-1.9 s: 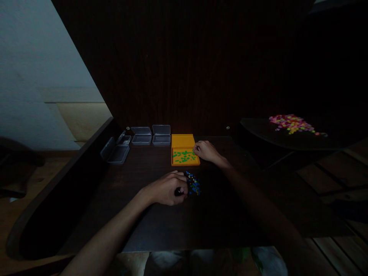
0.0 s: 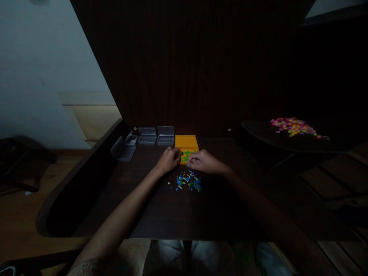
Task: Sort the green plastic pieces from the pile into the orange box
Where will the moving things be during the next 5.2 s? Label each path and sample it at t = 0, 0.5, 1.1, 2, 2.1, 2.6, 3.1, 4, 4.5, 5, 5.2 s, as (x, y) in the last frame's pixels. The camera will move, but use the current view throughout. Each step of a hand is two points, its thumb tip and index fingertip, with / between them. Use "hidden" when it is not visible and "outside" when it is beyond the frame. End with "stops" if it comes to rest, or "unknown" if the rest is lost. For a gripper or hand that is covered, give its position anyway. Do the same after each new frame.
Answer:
small green plastic piece: (188, 163) (185, 153) (182, 152) (187, 150) (186, 150) (186, 151) hidden hidden hidden hidden hidden
left hand: (178, 158)/(182, 156) (178, 157)/(182, 154) (179, 155)/(179, 151) (177, 172)/(178, 174) (176, 171)/(178, 173) (175, 172)/(177, 173) (178, 182)/(180, 184) (175, 183)/(180, 184) (175, 183)/(180, 185) (176, 185)/(181, 187) (177, 186)/(181, 186)
right hand: (189, 165)/(189, 166) (187, 154)/(186, 156) (182, 154)/(181, 154) (189, 149)/(187, 151) (188, 149)/(186, 151) (188, 151)/(185, 152) (186, 186)/(185, 188) (185, 187)/(185, 187) (186, 187)/(184, 187) (187, 187)/(187, 187) (188, 187)/(187, 187)

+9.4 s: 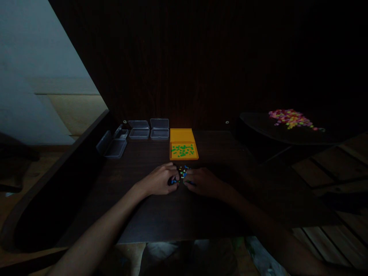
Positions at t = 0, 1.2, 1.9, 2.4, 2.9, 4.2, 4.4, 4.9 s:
small green plastic pieces: (178, 182) hidden (179, 165) (177, 162) stops
left hand: (176, 184)/(177, 184) (179, 179)/(178, 182) (181, 169)/(179, 170) (176, 164)/(176, 166) (175, 161)/(176, 164) (178, 164)/(178, 166) stops
right hand: (186, 184)/(186, 185) (194, 150)/(191, 152) (182, 169)/(178, 167) (179, 165)/(176, 165) (178, 161)/(176, 162) (178, 163)/(178, 163) stops

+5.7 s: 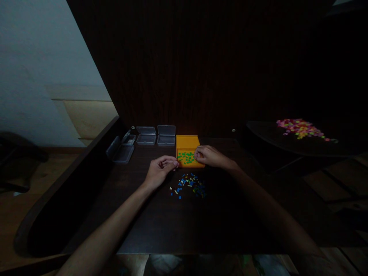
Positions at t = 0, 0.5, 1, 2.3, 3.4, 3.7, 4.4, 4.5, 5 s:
left hand: (180, 164)/(177, 161) (179, 163)/(177, 162) (179, 165)/(179, 163) (182, 169)/(178, 160) (180, 169)/(179, 162) (180, 169)/(178, 162) (184, 178)/(187, 178) (185, 182)/(189, 182) (184, 186)/(188, 186)
right hand: (197, 157)/(196, 158) (196, 153)/(195, 155) (196, 154)/(195, 156) (183, 166)/(181, 167) (195, 156)/(193, 159) (196, 157)/(192, 158) (197, 174)/(191, 176) (198, 180)/(192, 180) (197, 188)/(189, 188)

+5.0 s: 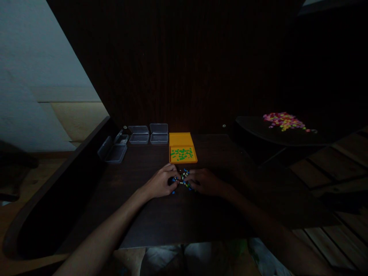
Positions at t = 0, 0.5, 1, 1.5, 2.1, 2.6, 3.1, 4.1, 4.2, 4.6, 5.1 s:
left hand: (177, 181)/(182, 182) (177, 183)/(180, 181) (176, 179)/(179, 178) (176, 179)/(178, 179) (175, 183)/(177, 182) (174, 189)/(177, 186) (167, 176)/(172, 175) (179, 180)/(180, 179) (178, 179)/(177, 181) (158, 169)/(160, 167) (155, 162)/(158, 157)
right hand: (190, 183)/(183, 184) (187, 185)/(184, 183) (186, 181)/(186, 183) (187, 180)/(186, 180) (185, 184)/(182, 181) (185, 184)/(181, 182) (184, 183)/(181, 181) (182, 178)/(183, 180) (184, 177)/(184, 179) stops

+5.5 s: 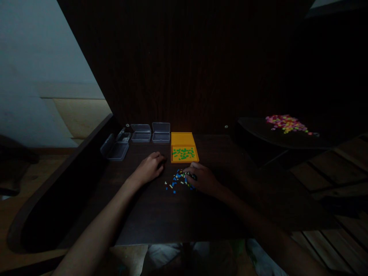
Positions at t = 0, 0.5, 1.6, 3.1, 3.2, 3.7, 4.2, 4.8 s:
small green plastic piece: hidden hidden (183, 176) (189, 154) (189, 154) (189, 156) hidden hidden
left hand: (163, 165)/(166, 163) (168, 174)/(171, 176) (175, 175)/(179, 174) stops
right hand: (186, 176)/(183, 174) (188, 176)/(184, 175) (184, 181)/(182, 178) (189, 155)/(189, 158) (189, 156)/(189, 157) (190, 157)/(189, 157) (191, 157)/(189, 158) (193, 156)/(192, 156)

